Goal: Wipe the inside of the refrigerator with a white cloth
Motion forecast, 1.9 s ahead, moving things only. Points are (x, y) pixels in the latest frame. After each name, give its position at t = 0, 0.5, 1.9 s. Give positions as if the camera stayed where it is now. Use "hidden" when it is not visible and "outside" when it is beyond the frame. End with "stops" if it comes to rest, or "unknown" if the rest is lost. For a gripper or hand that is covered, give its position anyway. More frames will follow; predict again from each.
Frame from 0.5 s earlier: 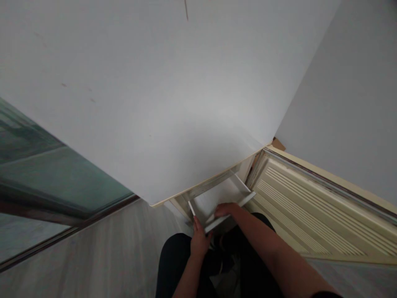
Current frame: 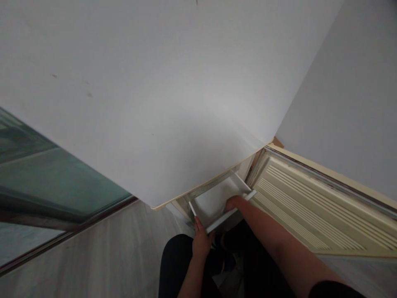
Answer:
white cloth: (227, 197) (240, 178) (212, 223)

